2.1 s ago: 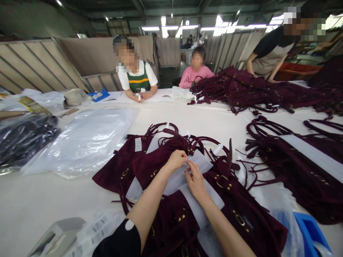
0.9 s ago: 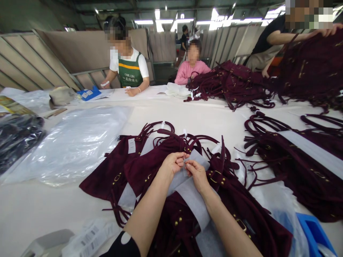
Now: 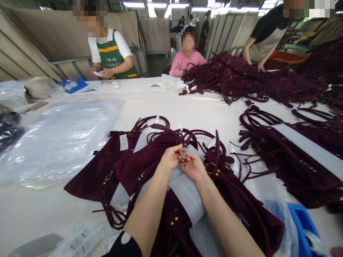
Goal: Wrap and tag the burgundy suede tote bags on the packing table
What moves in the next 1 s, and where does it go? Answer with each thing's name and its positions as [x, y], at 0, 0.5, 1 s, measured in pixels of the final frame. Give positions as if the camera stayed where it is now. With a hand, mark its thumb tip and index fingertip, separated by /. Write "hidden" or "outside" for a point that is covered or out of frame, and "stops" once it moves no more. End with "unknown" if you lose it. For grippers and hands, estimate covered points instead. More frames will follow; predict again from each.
left hand: [182, 144]/[181, 148] [182, 147]/[181, 150] [184, 154]/[181, 157]
right hand: [186, 153]/[190, 158] [187, 148]/[187, 149] [182, 153]/[184, 157]

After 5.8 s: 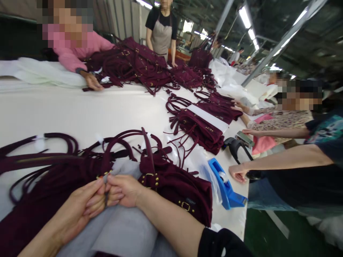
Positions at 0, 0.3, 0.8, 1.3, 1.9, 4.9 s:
white hang tag: [107, 187] [105, 199] [101, 195] [112, 175] [120, 191] hidden
left hand: [106, 180]/[100, 191] [104, 182]/[101, 195] [94, 193]/[91, 207] [94, 182]/[103, 162] [89, 211]/[106, 197] unknown
right hand: [108, 177]/[109, 188] [105, 178]/[107, 191] [102, 186]/[110, 195] [116, 174]/[118, 184] [111, 219]/[116, 231] [95, 114]/[99, 113]

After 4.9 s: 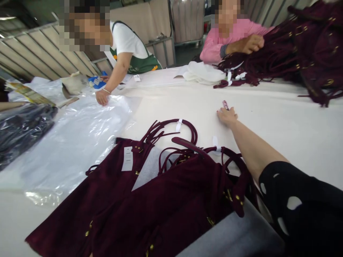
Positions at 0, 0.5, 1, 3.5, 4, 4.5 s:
small pink thread snips: [226, 106] [242, 124] hidden hidden hidden hidden

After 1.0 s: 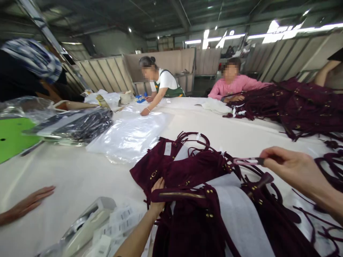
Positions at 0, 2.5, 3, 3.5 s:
burgundy suede tote bag with white band: [220, 221] hidden hidden outside
small pink thread snips: [248, 161] hidden hidden outside
left hand: [165, 185]/[166, 180] [195, 166]/[195, 161] [225, 168]/[227, 164] [181, 170]/[177, 170]

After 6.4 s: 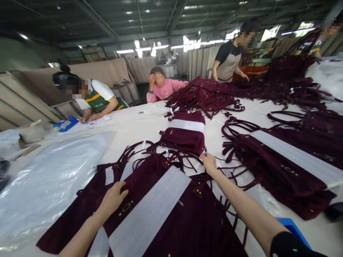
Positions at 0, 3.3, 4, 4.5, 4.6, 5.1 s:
burgundy suede tote bag with white band: [158, 207] [150, 222] [147, 228] stops
small pink thread snips: hidden hidden outside [180, 251] [185, 254] [185, 251]
left hand: [126, 189]/[127, 183] outside [159, 253]/[152, 224] [159, 254]/[150, 224] [153, 239]/[144, 217] [142, 204]/[136, 203]

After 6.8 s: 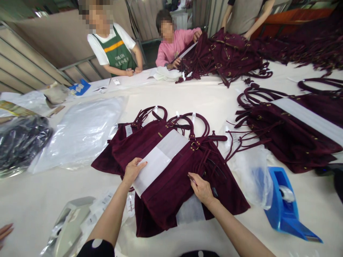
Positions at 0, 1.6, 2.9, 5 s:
burgundy suede tote bag with white band: [163, 166] [185, 199] [183, 192] [183, 192]
small pink thread snips: [191, 178] [232, 179] [165, 146] hidden
white hang tag: hidden hidden [153, 135] [144, 143]
left hand: [146, 163]/[143, 163] [157, 229]/[160, 233] [165, 159]/[164, 162] [147, 141]/[147, 143]
right hand: [194, 181]/[188, 174] [228, 181]/[230, 178] [166, 147]/[166, 148] unknown

